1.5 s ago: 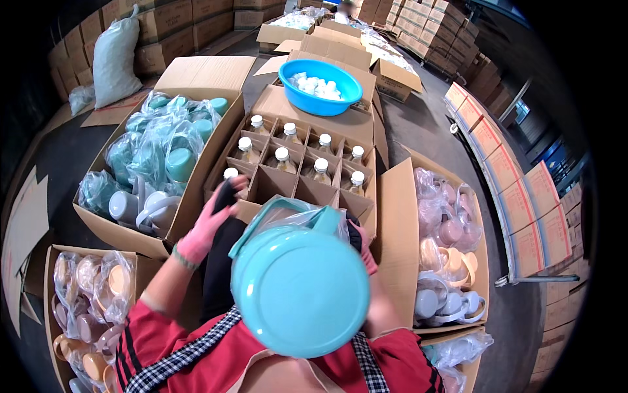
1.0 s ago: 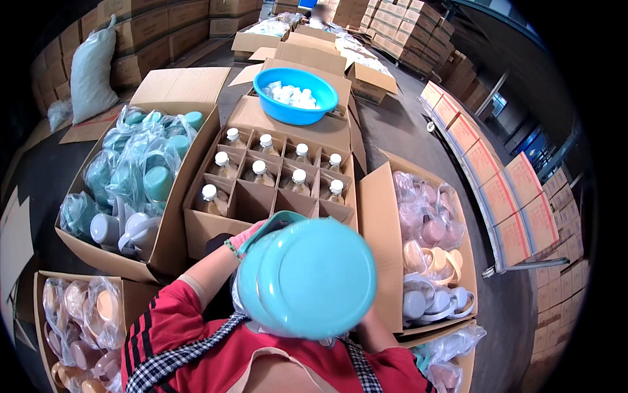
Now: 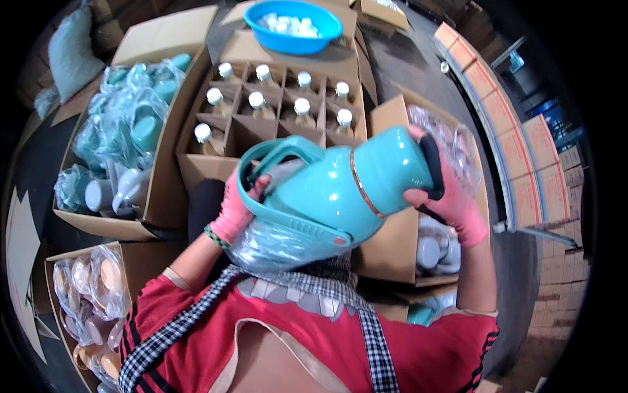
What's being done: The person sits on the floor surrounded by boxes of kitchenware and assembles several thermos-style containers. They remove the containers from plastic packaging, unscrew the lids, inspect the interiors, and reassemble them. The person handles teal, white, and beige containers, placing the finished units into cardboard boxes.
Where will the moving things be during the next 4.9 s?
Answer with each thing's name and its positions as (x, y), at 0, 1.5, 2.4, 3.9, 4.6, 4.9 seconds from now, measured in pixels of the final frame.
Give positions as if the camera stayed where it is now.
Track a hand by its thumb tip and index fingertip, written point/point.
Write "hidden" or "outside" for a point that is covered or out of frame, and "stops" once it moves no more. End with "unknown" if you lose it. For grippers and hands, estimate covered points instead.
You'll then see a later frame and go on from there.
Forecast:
teal thermos body: (329, 198) (345, 201) (304, 203) (283, 191) (291, 201) (295, 198)
teal thermos base cap: hidden hidden hidden (281, 142) (295, 151) (289, 152)
clear plastic bag: (275, 246) (251, 213) (254, 185) (263, 260) stops
left hand: (269, 177)/(258, 168) (286, 209)/(284, 187) (272, 250)/(273, 192) (228, 238)/(230, 227) (298, 185)/(280, 149) (279, 167)/(268, 139)
right hand: (403, 199)/(415, 134) (301, 280)/(277, 241) (337, 197)/(317, 162) (276, 253)/(278, 249) (339, 134)/(321, 137) (337, 136)/(323, 135)

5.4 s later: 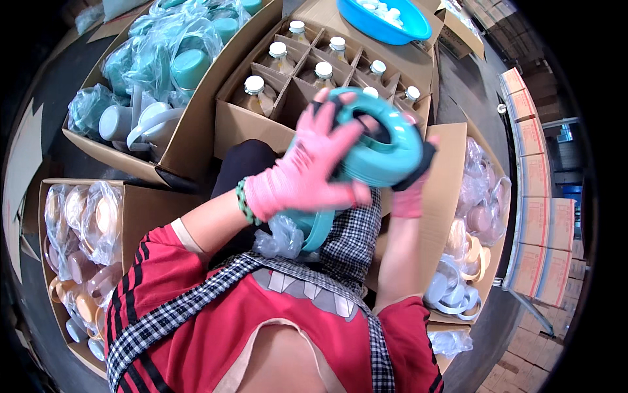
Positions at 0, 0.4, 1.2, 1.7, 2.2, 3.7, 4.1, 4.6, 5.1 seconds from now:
teal thermos body: (329, 192) (322, 178) (322, 178) (322, 178) (322, 178) (315, 189) (330, 176) (332, 180) (329, 184)
teal thermos base cap: (373, 136) (333, 66) (157, 80) (167, 82) (186, 101) (256, 131) (363, 96) (341, 130) (344, 131)
silver glass thermos liner: (257, 96) (257, 96) (257, 96) (259, 93) (309, 21) (321, 143) (343, 145) hidden hidden
left hand: (354, 165)/(360, 113) (331, 90)/(320, 68) (142, 107)/(149, 99) (146, 111)/(151, 100) (213, 77)/(238, 57) (271, 94)/(307, 94) (336, 111)/(322, 37) (315, 136)/(314, 92) (322, 147)/(321, 97)
right hand: (437, 137)/(403, 115) (337, 97)/(352, 51) (261, 88)/(271, 68) (264, 92)/(267, 69) (431, 82)/(420, 77) (328, 162)/(339, 143) (425, 104)/(393, 87) (381, 146)/(376, 126) (383, 149)/(375, 128)

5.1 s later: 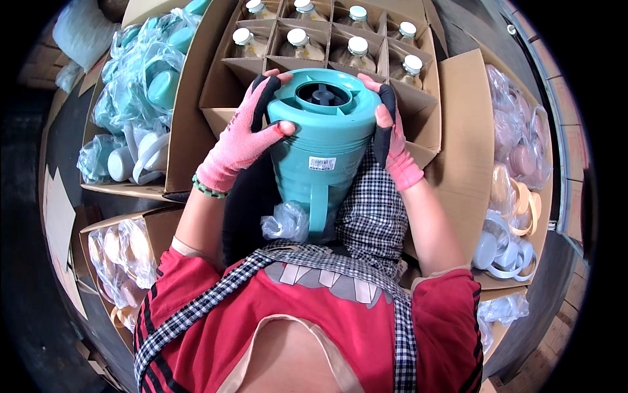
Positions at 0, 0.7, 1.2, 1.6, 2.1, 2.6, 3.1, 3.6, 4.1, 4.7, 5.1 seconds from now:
teal thermos body: (318, 169) (317, 173) (318, 172) (318, 171) (317, 162) (326, 175) (327, 176) (316, 174) (320, 170) (319, 156) (319, 156)
teal thermos base cap: (323, 101) (323, 103) (325, 103) (323, 105) (320, 104) (335, 114) (335, 116) (318, 118) (328, 97) (325, 91) (326, 91)
left hand: (297, 130)/(284, 73) (292, 91)/(288, 83) (285, 90)/(287, 83) (289, 92)/(285, 87) (265, 61)/(303, 66) (312, 100)/(304, 87) (303, 92)/(304, 79) (278, 87)/(299, 84) (267, 79)/(276, 73) (296, 70)/(293, 66) (298, 72)/(293, 66)
right hand: (376, 107)/(365, 83) (371, 80)/(348, 79) (378, 75)/(349, 77) (371, 81)/(347, 83) (370, 90)/(368, 81) (360, 77)/(344, 75) (392, 77)/(364, 82) (379, 98)/(357, 99) (401, 78)/(367, 76) (375, 64)/(368, 62) (367, 67)/(363, 65)

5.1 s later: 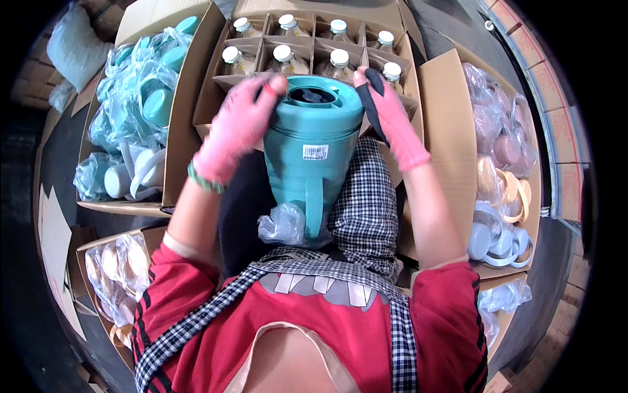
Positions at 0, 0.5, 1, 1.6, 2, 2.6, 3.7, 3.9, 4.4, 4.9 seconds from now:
teal thermos body: (310, 162) (302, 167) (312, 164) (296, 174) (297, 170) (309, 180) (299, 194) (298, 191) (295, 185) (308, 182)
teal thermos base cap: (313, 101) (302, 110) (319, 108) (299, 121) (300, 120) (317, 120) (329, 159) (327, 160) (322, 159) (321, 144)
left hand: (287, 84)/(282, 79) (274, 87)/(281, 87) (269, 88)/(277, 86) (263, 89)/(280, 92) (262, 95)/(271, 94) (353, 141)/(333, 131) (290, 111)/(314, 115) (295, 113)/(312, 117) (296, 110)/(307, 119) (272, 158)/(273, 146)
right hand: (350, 76)/(346, 75) (343, 101)/(339, 94) (362, 76)/(344, 84) (352, 100)/(339, 102) (344, 105)/(335, 105) (355, 74)/(333, 83) (356, 160)/(342, 152) (333, 159)/(341, 150) (348, 156)/(343, 149) (351, 217)/(352, 207)

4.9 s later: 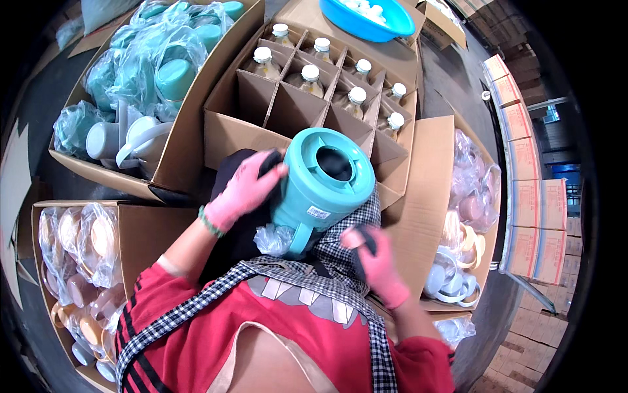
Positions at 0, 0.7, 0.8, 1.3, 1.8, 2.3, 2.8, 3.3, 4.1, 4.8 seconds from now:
teal thermos body: (314, 198) (359, 203) (350, 198) (334, 205) (334, 205) (334, 205) (326, 186) (318, 159) (313, 168) (464, 216)
teal thermos base cap: (332, 167) (418, 163) (400, 158) (389, 168) (389, 168) (389, 168) (359, 149) (422, 105) (434, 177) hidden
clear plastic bag: (274, 239) (116, 85) (86, 18) (387, 55) (363, 101) (362, 84) (347, 147) (337, 95) (387, 174) (458, 247)
left hand: (283, 167)/(284, 156) (11, 122)/(17, 103) unknown
right hand: (348, 237)/(348, 229) (364, 230)/(338, 244) (342, 233)/(325, 243) (445, 142)/(412, 116) (416, 162)/(409, 124) (370, 159)/(367, 144) (344, 180)/(337, 175) (335, 199)/(333, 184) (380, 154)/(393, 147) (491, 268)/(503, 263)

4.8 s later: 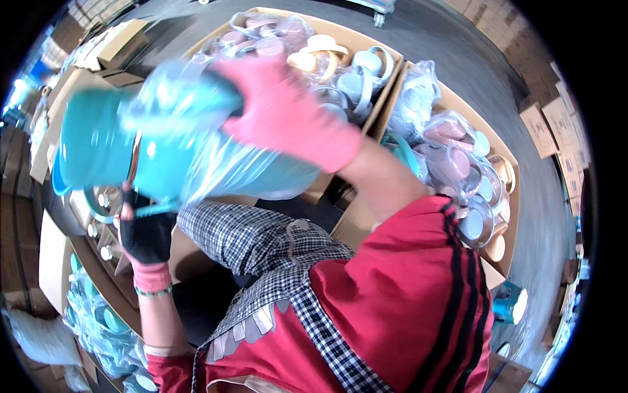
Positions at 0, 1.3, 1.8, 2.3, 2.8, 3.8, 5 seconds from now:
teal thermos body: (182, 142) (407, 123) (402, 125) (402, 125) (402, 125) hidden hidden
clear plastic bag: (226, 138) (415, 146) (414, 149) (414, 149) hidden hidden hidden
pale grey thermos in plastic bag: (413, 100) (413, 100) (413, 100) (415, 95) (325, 14) (143, 291) (170, 260)
left hand: (121, 213)/(130, 184) (203, 182)/(209, 175) (137, 235)/(145, 229) (149, 243)/(155, 241) (168, 221)/(169, 210) (185, 312)/(146, 294) (159, 228)/(152, 225)
right hand: (217, 115)/(216, 87) (427, 131)/(426, 129) (415, 109)/(421, 111) (427, 94)/(429, 94) outside (105, 299)/(79, 280) (154, 226)/(129, 171)

